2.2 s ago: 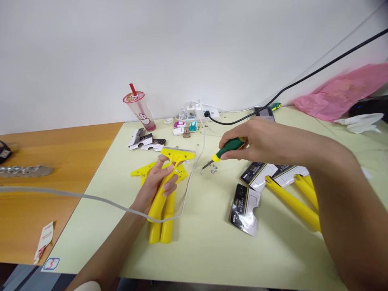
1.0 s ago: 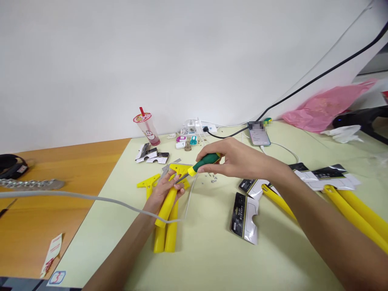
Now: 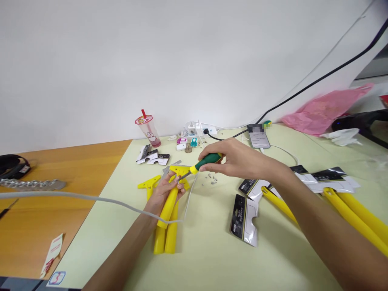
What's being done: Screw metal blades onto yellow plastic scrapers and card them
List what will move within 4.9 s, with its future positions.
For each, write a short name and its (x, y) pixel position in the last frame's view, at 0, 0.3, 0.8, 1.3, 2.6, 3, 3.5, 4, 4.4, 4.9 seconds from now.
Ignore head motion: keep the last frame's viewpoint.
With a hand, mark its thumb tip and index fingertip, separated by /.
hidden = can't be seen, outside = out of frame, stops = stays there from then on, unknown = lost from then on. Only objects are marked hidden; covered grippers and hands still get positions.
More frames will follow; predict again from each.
small metal screw: (178, 181) (178, 180) (178, 182) (180, 183) (182, 186) (182, 186) (181, 187) stops
left hand: (180, 180)/(174, 174) (180, 179)/(174, 173) (180, 181)/(174, 174) (182, 179)/(175, 174) (184, 184)/(179, 174) (184, 185)/(179, 175) (183, 186)/(178, 174) stops
right hand: (199, 168)/(199, 165) (199, 168)/(199, 164) (200, 168)/(200, 165) (200, 170)/(201, 168) (198, 162)/(205, 162) (200, 161)/(206, 161) (200, 160)/(206, 161) (201, 158)/(207, 162) (200, 159)/(207, 163) (204, 165)/(206, 161)

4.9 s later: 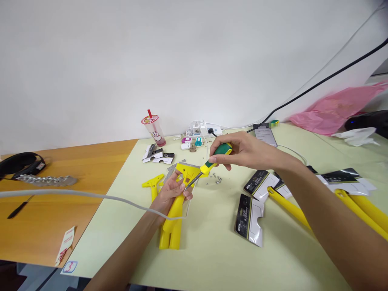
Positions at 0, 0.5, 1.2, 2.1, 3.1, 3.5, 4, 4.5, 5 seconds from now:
green and yellow screwdriver: (214, 159) (218, 148) (211, 154) (211, 157) (210, 162) (208, 163) (204, 162) (202, 164) (199, 165)
small metal screw: (186, 188) (187, 168) (187, 168) (187, 171) (191, 173) (190, 173) hidden hidden hidden
right hand: (209, 162)/(211, 160) (210, 150)/(215, 149) (206, 158)/(206, 154) (206, 160)/(206, 156) (206, 165)/(210, 165) (204, 166)/(210, 166) (203, 166)/(200, 159) (195, 168)/(193, 163) (193, 168)/(192, 165)

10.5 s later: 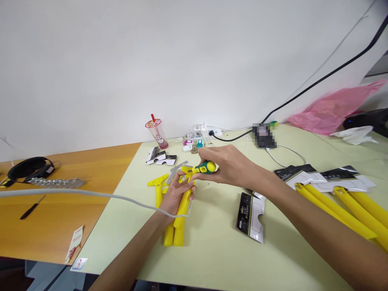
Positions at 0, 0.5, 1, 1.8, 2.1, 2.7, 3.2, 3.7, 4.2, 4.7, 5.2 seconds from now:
green and yellow screwdriver: (203, 168) (203, 169) (200, 165) (211, 156) (214, 158) (213, 160) (215, 151) (217, 146) (211, 148) stops
small metal screw: hidden hidden hidden hidden hidden hidden (213, 176) (207, 174) (201, 176) stops
left hand: (197, 182)/(184, 176) (195, 182)/(183, 175) (194, 179)/(182, 173) stops
right hand: (192, 175)/(207, 167) (190, 177)/(207, 167) (189, 173)/(201, 163) (201, 165)/(210, 155) (206, 164)/(208, 156) (205, 167)/(207, 159) (204, 158)/(210, 147) (203, 154)/(211, 140) (198, 158)/(206, 144) stops

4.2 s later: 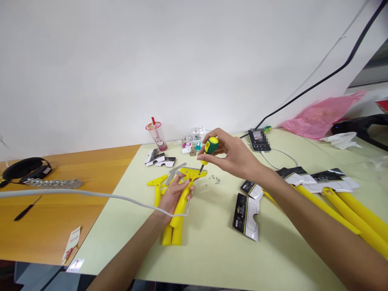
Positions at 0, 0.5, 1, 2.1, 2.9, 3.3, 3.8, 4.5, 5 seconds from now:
green and yellow screwdriver: (209, 150) (208, 150) (208, 151) (206, 154) (205, 158) (206, 158) (202, 162) (202, 158) (200, 156)
left hand: (192, 181)/(185, 176) (191, 180)/(184, 175) (191, 179)/(185, 175) (191, 180)/(185, 175) (193, 182)/(185, 177) (190, 180)/(183, 176) (190, 182)/(182, 176) (189, 180)/(181, 175) (185, 177)/(178, 173)
right hand: (197, 158)/(204, 145) (196, 159)/(203, 146) (196, 159)/(202, 146) (194, 162)/(199, 150) (197, 165)/(194, 156) (199, 163)/(197, 159) (197, 166)/(192, 160) (195, 163)/(194, 159) (198, 161)/(195, 157)

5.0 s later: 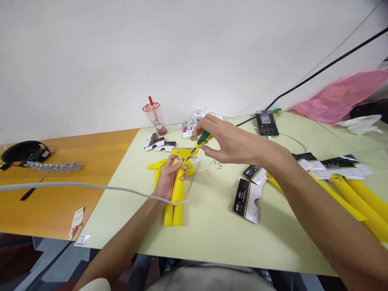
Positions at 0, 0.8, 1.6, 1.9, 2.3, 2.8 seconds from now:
green and yellow screwdriver: (202, 139) (203, 137) (208, 143) (210, 145) (210, 138) (204, 136)
right hand: (200, 144)/(197, 140) (195, 146)/(193, 140) (189, 152)/(202, 139) (186, 150)/(206, 140) (187, 130)/(214, 139) (182, 139)/(200, 137)

